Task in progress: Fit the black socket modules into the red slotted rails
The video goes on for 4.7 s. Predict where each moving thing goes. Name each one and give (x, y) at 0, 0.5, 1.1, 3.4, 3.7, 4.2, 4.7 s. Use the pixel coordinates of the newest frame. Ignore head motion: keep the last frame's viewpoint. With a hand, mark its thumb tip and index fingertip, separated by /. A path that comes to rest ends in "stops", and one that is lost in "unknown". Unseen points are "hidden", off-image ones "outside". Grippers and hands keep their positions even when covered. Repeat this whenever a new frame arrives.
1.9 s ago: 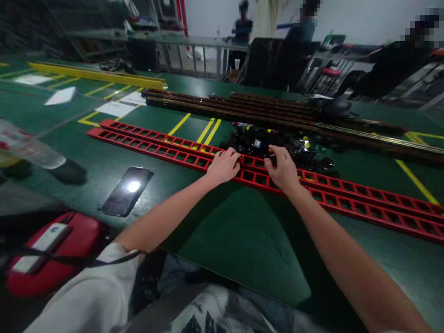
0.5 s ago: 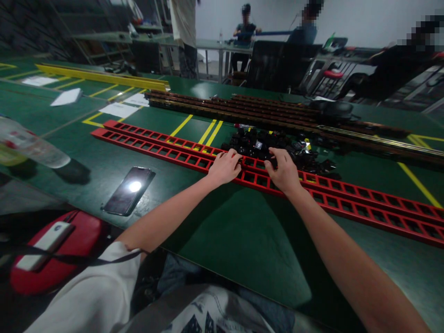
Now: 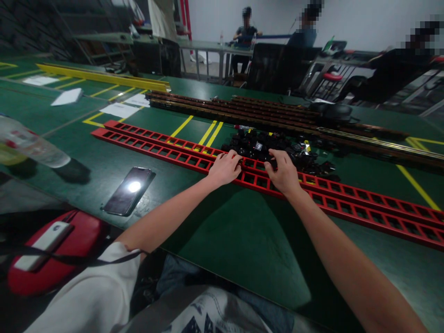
left hand: (239, 164)/(242, 159) (239, 165)/(241, 159) (183, 174)/(165, 148) outside (60, 157)/(63, 150) (210, 161)/(214, 156) (221, 161)/(227, 158)
right hand: (266, 163)/(266, 150) (267, 163)/(266, 150) (268, 162)/(267, 149) (263, 163)/(266, 157) (269, 168)/(264, 163) stops

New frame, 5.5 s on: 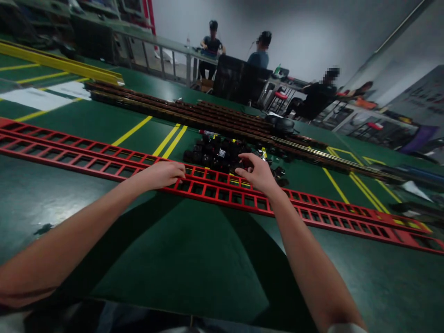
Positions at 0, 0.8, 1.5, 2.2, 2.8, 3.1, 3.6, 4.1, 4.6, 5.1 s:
black socket module: hidden (246, 173) (279, 162) (252, 176) (246, 181) (247, 181) (247, 181) hidden hidden hidden
black socket module: hidden hidden hidden hidden hidden hidden hidden (226, 169) (241, 172) (236, 177)
left hand: (179, 177)/(185, 183) (170, 177)/(166, 180) (171, 178)/(166, 180) (168, 175)/(169, 179) (204, 161)/(207, 155) (205, 162)/(205, 159) (207, 162)/(207, 159) (224, 155)/(230, 165) (220, 181)/(221, 178) (219, 182)/(220, 179)
right hand: (235, 170)/(236, 158) (240, 181)/(241, 170) (284, 153)/(281, 156) (244, 184)/(245, 173) (239, 188)/(247, 176) (254, 173)/(253, 174) (247, 176)/(247, 179) (228, 178)/(226, 157) (243, 178)/(238, 166) (233, 183)/(235, 177)

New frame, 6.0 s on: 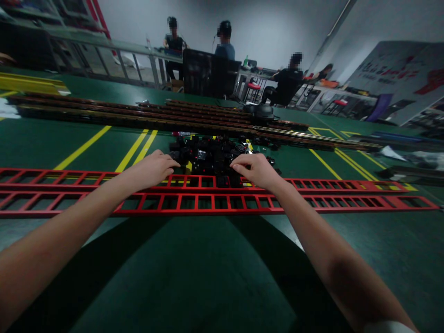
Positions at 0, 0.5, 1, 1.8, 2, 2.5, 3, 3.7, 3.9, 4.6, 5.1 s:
black socket module: hidden (190, 166) (205, 176) (221, 170) (212, 179) hidden hidden hidden hidden hidden hidden
black socket module: hidden hidden (155, 164) (171, 167) (174, 167) (184, 169) (188, 169) (189, 172) (189, 172) (192, 179) (191, 180)
left hand: (175, 169)/(179, 168) (194, 160)/(195, 157) (207, 184)/(206, 167) (165, 162)/(166, 156) (163, 165)/(162, 161) (193, 175)/(188, 156) (195, 177)/(197, 161) (197, 177)/(197, 163) (197, 177)/(198, 163) (197, 183)/(200, 171) (200, 183)/(199, 174)
right hand: (233, 167)/(227, 171) (219, 182)/(216, 188) (209, 184)/(202, 168) (215, 177)/(218, 167) (210, 184)/(208, 176) (209, 185)/(203, 179) (209, 186)/(204, 182) (211, 185)/(201, 185) (211, 185)/(201, 187) (233, 163)/(227, 160) (233, 164)/(228, 163)

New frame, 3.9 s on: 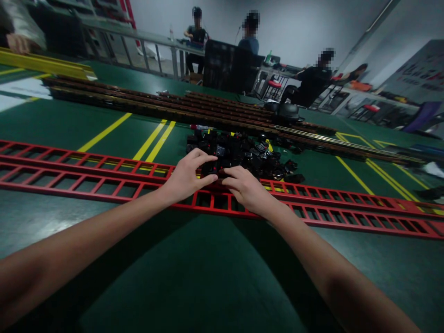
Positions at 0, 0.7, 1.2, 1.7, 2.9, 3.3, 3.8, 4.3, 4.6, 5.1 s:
left hand: (215, 174)/(217, 160) (214, 181)/(218, 168) (216, 181)/(216, 171) (214, 182)/(213, 173) (209, 181)/(212, 171) (210, 180)/(212, 171) (211, 181)/(211, 172) (210, 181)/(211, 173) (211, 181)/(211, 172) (219, 192)/(226, 182)
right hand: (228, 184)/(217, 186) (255, 164)/(249, 159) (256, 165)/(250, 163) (257, 166)/(251, 164) (264, 174)/(261, 174) (260, 187)/(255, 189) (259, 188)/(255, 185) (256, 186)/(250, 186) (243, 187)/(239, 185) (238, 188)/(232, 185)

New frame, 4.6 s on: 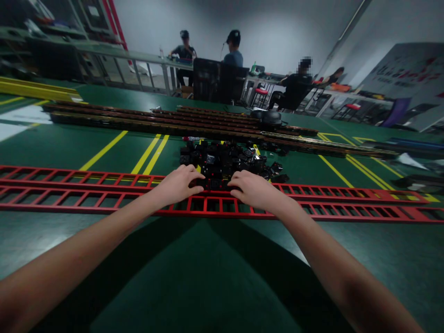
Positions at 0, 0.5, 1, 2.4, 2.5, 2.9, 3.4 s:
left hand: (203, 186)/(204, 178) (211, 195)/(218, 186) (208, 179)/(213, 170) (190, 186)/(197, 172) stops
right hand: (232, 189)/(229, 188) (228, 191)/(223, 188) (231, 192)/(231, 191) (232, 188)/(229, 186) (232, 188)/(229, 187) (249, 171)/(243, 172) (253, 162)/(249, 165)

